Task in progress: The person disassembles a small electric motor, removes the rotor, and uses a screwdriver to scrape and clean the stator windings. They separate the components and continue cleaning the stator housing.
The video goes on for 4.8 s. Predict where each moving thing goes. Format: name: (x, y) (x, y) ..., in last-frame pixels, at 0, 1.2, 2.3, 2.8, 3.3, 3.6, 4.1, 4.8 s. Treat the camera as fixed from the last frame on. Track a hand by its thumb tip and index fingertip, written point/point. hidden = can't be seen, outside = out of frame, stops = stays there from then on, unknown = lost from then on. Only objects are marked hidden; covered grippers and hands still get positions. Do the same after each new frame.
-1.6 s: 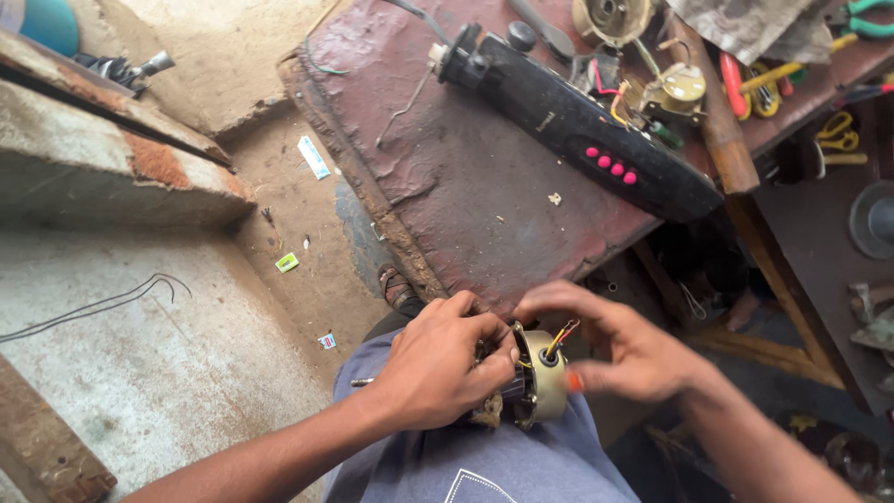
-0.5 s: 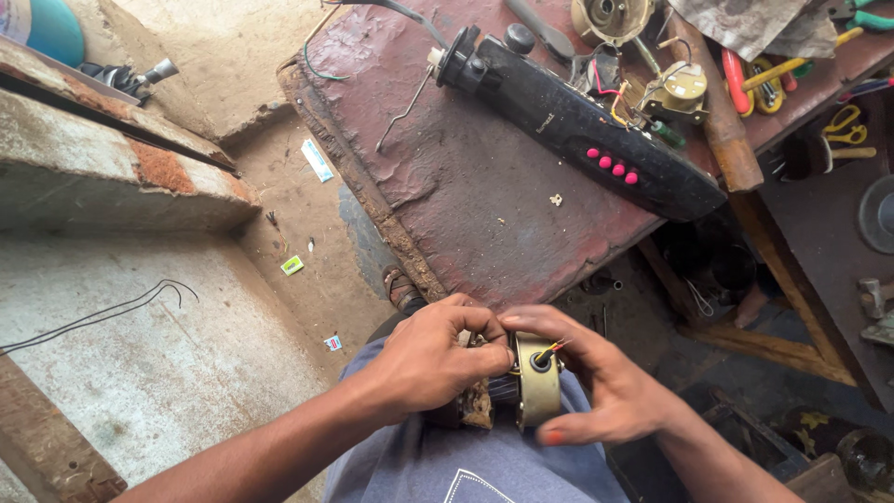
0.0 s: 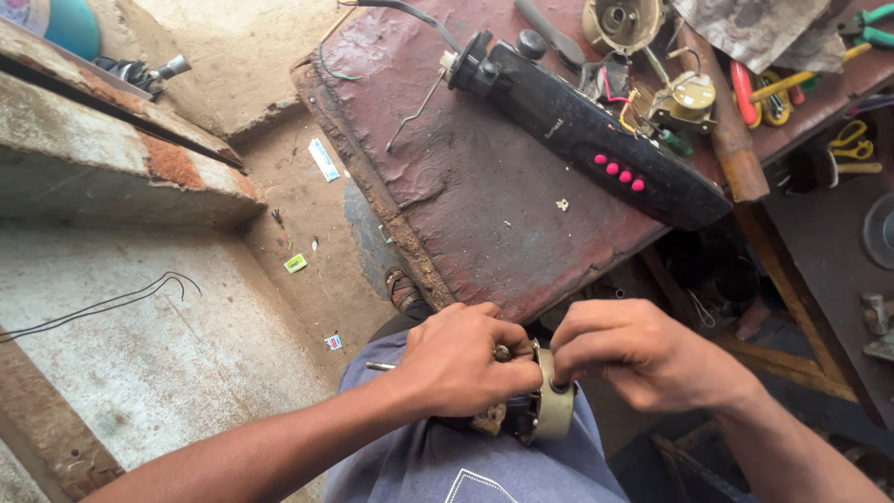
motor stator with copper windings and wires: (485, 414) (478, 386) (429, 342) (424, 409) (429, 410) (441, 405) (497, 414) (458, 376)
rotor with shaft and brass-coloured end cover: (545, 395) (562, 358) (604, 251) (543, 205) (542, 207) (550, 204) stops
cream plastic insulating ring strip: hidden hidden (479, 352) (481, 400) (488, 403) (500, 411) (527, 418) hidden
left hand: (534, 376)/(520, 362) (514, 351)/(497, 352) (436, 412)/(432, 288) (411, 495)/(409, 331) (405, 492)/(427, 338) (414, 481)/(453, 331) (471, 468)/(471, 423) (461, 387)/(432, 334)
right hand: (600, 374)/(568, 372) (555, 409)/(536, 310) (578, 277)/(627, 210) (512, 233)/(551, 162) (510, 251)/(563, 171) (536, 256)/(609, 179) (546, 382)/(504, 335) (497, 407)/(470, 336)

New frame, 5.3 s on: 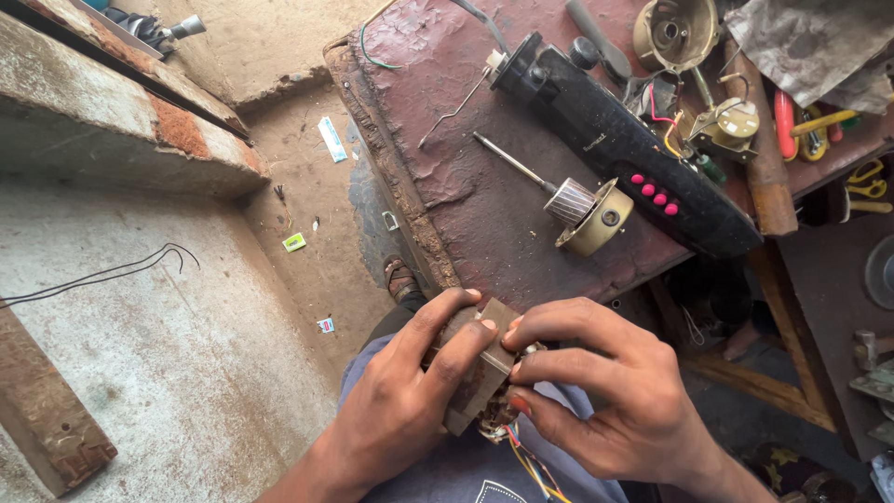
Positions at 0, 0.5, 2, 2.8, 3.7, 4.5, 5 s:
motor stator with copper windings and wires: (481, 374) (486, 406) (507, 409) (504, 409) (498, 414) (461, 362) (456, 364)
rotor with shaft and brass-coloured end cover: (584, 210) (584, 210) (584, 210) (584, 210) (584, 210) (580, 228) (765, 372)
left hand: (473, 379)/(483, 321) (485, 412)/(481, 337) (492, 426)/(507, 342) (489, 436)/(503, 342) (482, 428)/(494, 344) (444, 342)/(443, 313) (466, 374)/(436, 313)
right hand: (514, 400)/(523, 371) (507, 406)/(509, 378) (570, 341)/(562, 338) (550, 383)/(539, 359) (537, 396)/(542, 373) (580, 284)/(571, 227) (728, 473)/(859, 422)

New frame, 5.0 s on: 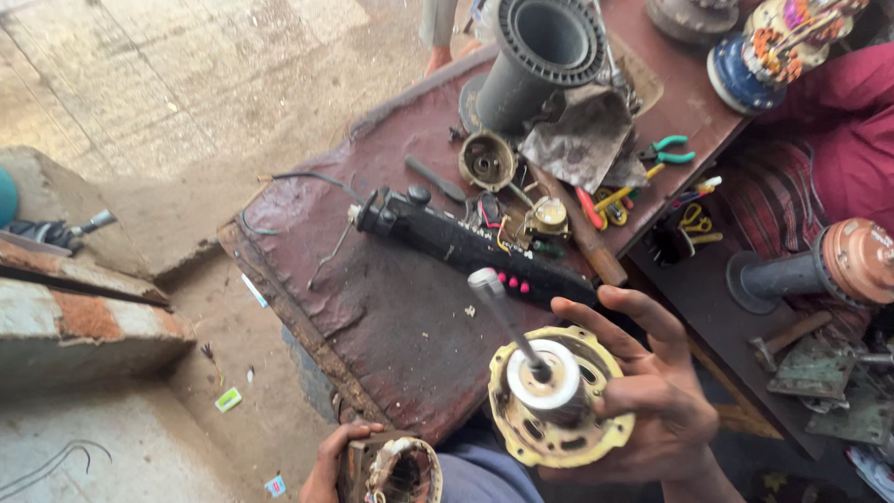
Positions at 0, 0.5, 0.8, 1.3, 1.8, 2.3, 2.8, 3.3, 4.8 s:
motor stator with copper windings and wires: (393, 472) (396, 495) (389, 484) (368, 463) (372, 445) (427, 488) (426, 491) outside outside
rotor with shaft and brass-coloured end cover: (555, 388) (568, 399) (540, 367) (563, 156) (574, 169) stops
green-handled screwdriver: (550, 249) (550, 249) (550, 249) (550, 249) (541, 294) (527, 354) (509, 439) (523, 476) hidden
cream plastic insulating ring strip: (434, 472) (441, 493) (432, 485) (408, 462) (414, 449) (479, 493) (478, 494) outside hidden
left hand: (404, 479)/(363, 428) (388, 489)/(364, 440) (409, 497)/(356, 438) (363, 442)/(349, 412) (355, 443)/(342, 408) outside/(399, 426) outside/(395, 433) outside/(393, 469) outside
right hand: (552, 470)/(593, 402) (586, 492)/(616, 401) (536, 436)/(572, 387) (565, 191)/(569, 158) (541, 239)/(539, 221) (545, 236)/(546, 225) (494, 474)/(464, 427) (483, 490)/(455, 453) outside/(450, 495)

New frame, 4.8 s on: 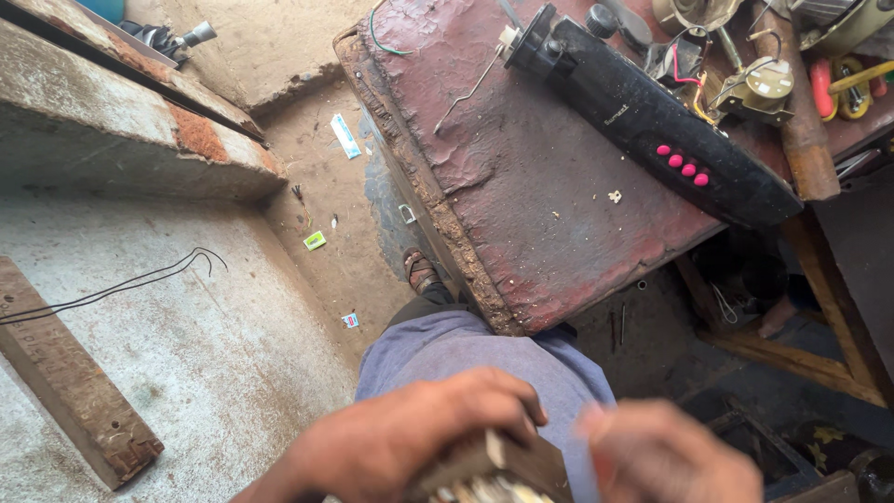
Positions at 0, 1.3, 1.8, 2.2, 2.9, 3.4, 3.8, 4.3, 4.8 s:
motor stator with copper windings and wires: (496, 472) (505, 467) (509, 460) (503, 436) (515, 430) (477, 393) (476, 335) (472, 325) (465, 355)
green-handled screwdriver: hidden (609, 445) (635, 331) (648, 386) (594, 409) (637, 343) (619, 356) (567, 371) (574, 441)
cream plastic insulating ring strip: hidden hidden hidden (567, 455) (572, 472) (554, 440) (528, 331) (516, 305) (573, 345)
left hand: (486, 493)/(526, 418) outside/(527, 424) outside/(534, 404) outside/(509, 359) (531, 485)/(497, 358) (520, 451)/(452, 317) (512, 407)/(476, 300) (508, 375)/(479, 303) (530, 403)/(418, 304)
right hand: (591, 438)/(583, 390) (575, 472)/(559, 430) (561, 361)/(562, 312) (605, 404)/(585, 356) (575, 397)/(571, 373) (621, 372)/(581, 356) (555, 350)/(557, 297) (518, 358)/(511, 323) (529, 401)/(548, 381)

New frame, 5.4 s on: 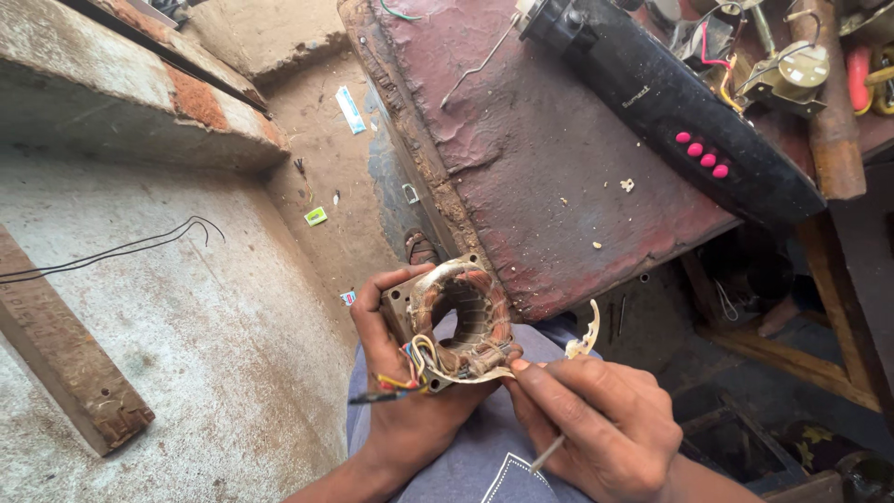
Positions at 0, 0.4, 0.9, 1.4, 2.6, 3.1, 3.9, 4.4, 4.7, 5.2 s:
motor stator with copper windings and wires: (454, 321) (452, 319) (459, 309) (459, 322) (460, 347) (440, 404) (483, 448) (482, 429) (488, 341) (507, 354)
green-handled screwdriver: (550, 451) (537, 473) (583, 422) (671, 307) (571, 389) (600, 413) (660, 457) (637, 417) (582, 379) (600, 361)
cream plastic insulating ring strip: (581, 344) (568, 353) (544, 318) (614, 54) (642, 3) stops
left hand: (516, 359)/(413, 272) (518, 360)/(411, 272) (501, 358)/(437, 278) (497, 386)/(485, 287) (470, 342)/(492, 308) (441, 379)/(497, 353) outside/(525, 373) outside/(514, 340) (499, 434)/(480, 289) (525, 479)/(471, 285)
right hand: (507, 377)/(526, 361) (490, 391)/(508, 375) (496, 379)/(515, 361) (575, 272)/(601, 234) (489, 438)/(527, 289) (524, 444)/(517, 369) (578, 439)/(567, 406) (576, 426)/(558, 381) (499, 437)/(537, 278) (530, 431)/(530, 287)

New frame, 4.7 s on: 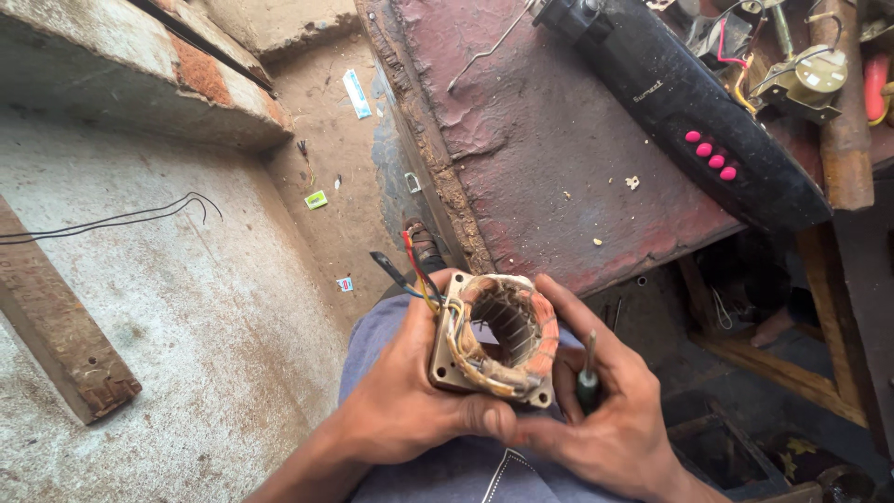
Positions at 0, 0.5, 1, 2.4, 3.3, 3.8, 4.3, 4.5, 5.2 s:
motor stator with copper windings and wires: (494, 337) (514, 351) (509, 364) (514, 362) (520, 378) (518, 386) (515, 376) (513, 372) (512, 370)
green-handled screwdriver: (588, 380) (608, 363) (679, 352) (570, 372) (571, 405) (581, 397) (593, 387) (639, 395) (541, 396)
left hand: (505, 430)/(489, 284) (528, 476)/(481, 280) (539, 438)/(511, 311) (521, 360)/(525, 317) (536, 396)/(534, 326) (539, 390)/(545, 332) (517, 349)/(556, 351) (498, 341)/(558, 344) (500, 336)/(557, 334)
right hand: (501, 434)/(546, 276) (534, 429)/(539, 285) (621, 376)/(625, 324) (597, 366)/(584, 343) (628, 435)/(585, 379) (647, 446)/(585, 383) (695, 474)/(608, 359) (678, 458)/(587, 372) (644, 480)/(574, 384)

